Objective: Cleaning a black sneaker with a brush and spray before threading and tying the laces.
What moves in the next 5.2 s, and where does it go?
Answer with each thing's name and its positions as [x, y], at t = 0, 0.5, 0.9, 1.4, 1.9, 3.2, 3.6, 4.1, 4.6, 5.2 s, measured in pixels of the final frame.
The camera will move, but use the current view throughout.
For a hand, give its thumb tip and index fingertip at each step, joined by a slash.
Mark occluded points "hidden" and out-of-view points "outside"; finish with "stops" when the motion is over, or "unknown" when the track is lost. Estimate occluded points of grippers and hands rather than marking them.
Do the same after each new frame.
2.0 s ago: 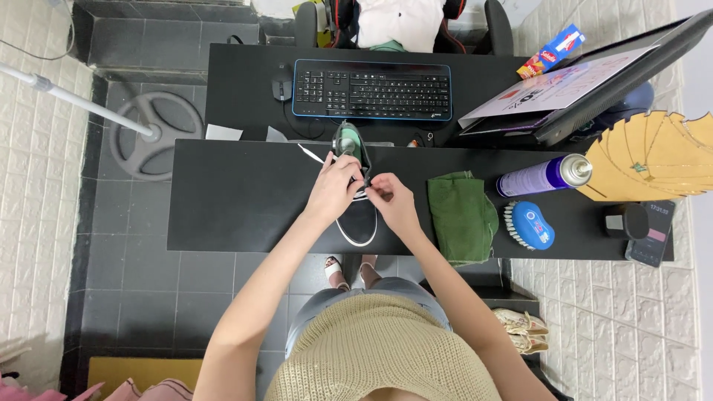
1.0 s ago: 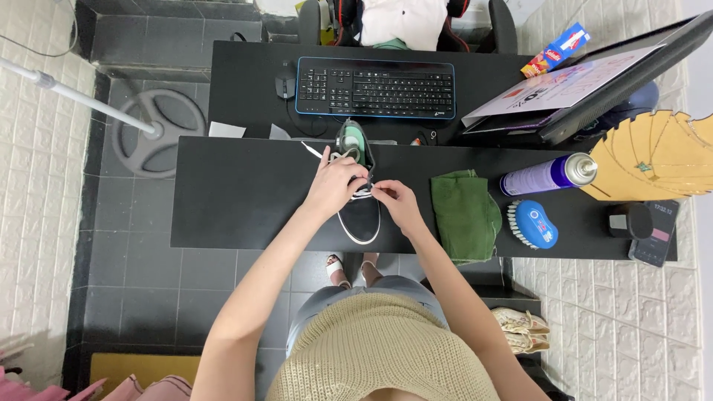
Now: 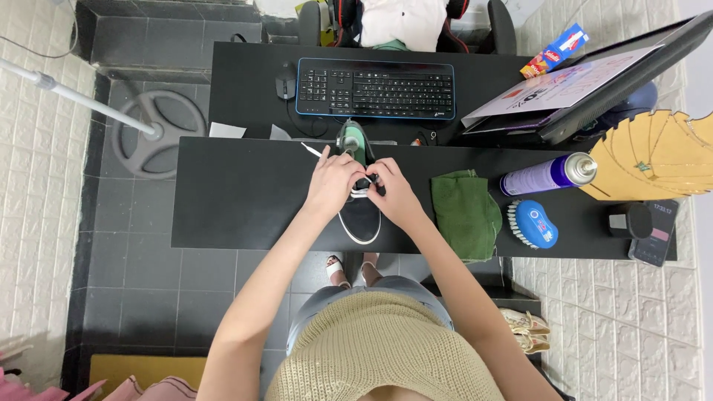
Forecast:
left hand: [365, 175]/[360, 175] [339, 176]/[336, 162] [342, 171]/[341, 172] [357, 184]/[350, 197] [362, 189]/[356, 198] [339, 208]/[339, 209] [351, 188]/[350, 190] [354, 185]/[352, 187] [360, 188]/[358, 184] [361, 190]/[355, 181]
right hand: [371, 187]/[369, 176] [366, 173]/[368, 171] [375, 167]/[376, 170] [378, 163]/[366, 164] [369, 185]/[358, 169] [408, 190]/[397, 184] [384, 180]/[381, 178] [381, 181]/[377, 179] [377, 183]/[374, 181] [371, 180]/[366, 175]

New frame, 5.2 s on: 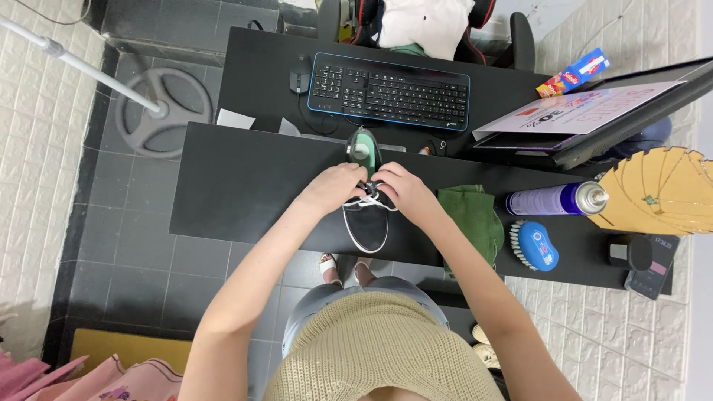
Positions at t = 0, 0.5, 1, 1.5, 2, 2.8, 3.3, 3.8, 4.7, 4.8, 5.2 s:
left hand: [367, 195]/[362, 185] [367, 194]/[362, 194] [374, 169]/[376, 173] [382, 172]/[386, 176] [384, 183]/[388, 182] [373, 210]/[381, 205] [334, 192]/[337, 195] [374, 209]/[374, 203] [366, 199]/[357, 205] [364, 197]/[361, 201] [362, 204]/[357, 211]
right hand: [380, 186]/[375, 180] [377, 194]/[381, 190] [390, 160]/[385, 157] [396, 164]/[391, 164] [372, 203]/[378, 218] [384, 217]/[389, 232] [413, 187]/[414, 193] [386, 172]/[374, 160] [386, 167]/[377, 167] [372, 189]/[362, 184] [382, 182]/[371, 179]

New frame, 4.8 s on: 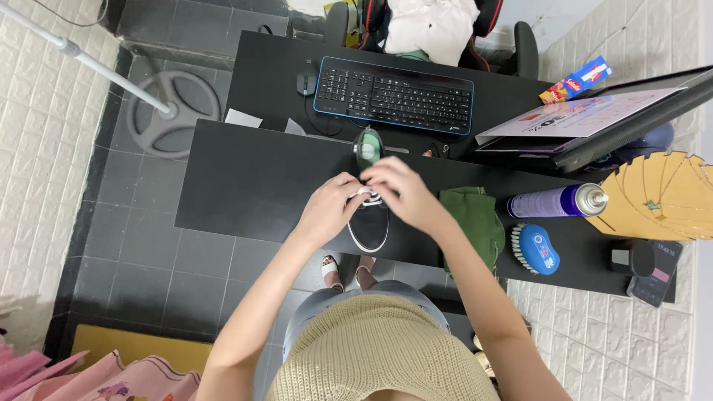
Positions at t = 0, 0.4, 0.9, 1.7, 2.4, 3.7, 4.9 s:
left hand: [366, 193]/[363, 198] [364, 200]/[359, 207] [367, 198]/[364, 204] [341, 188]/[335, 195] [376, 198]/[357, 211] [353, 184]/[357, 184] [367, 193]/[371, 192]
right hand: [374, 185]/[364, 180] [384, 179]/[374, 176] [373, 202]/[383, 199] [445, 192]/[444, 193] [385, 224]/[376, 230] [367, 191]/[369, 193] [381, 188]/[386, 183]

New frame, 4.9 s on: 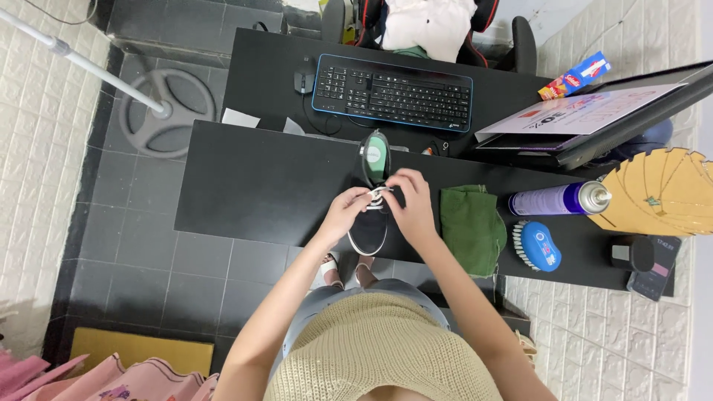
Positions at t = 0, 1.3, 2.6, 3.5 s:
left hand: [368, 195]/[373, 194] [365, 196]/[363, 195] [358, 195]/[358, 198] [351, 212]/[345, 205]
right hand: [383, 191]/[388, 186] [397, 199]/[397, 201] [394, 206]/[398, 211] [376, 210]/[379, 178]

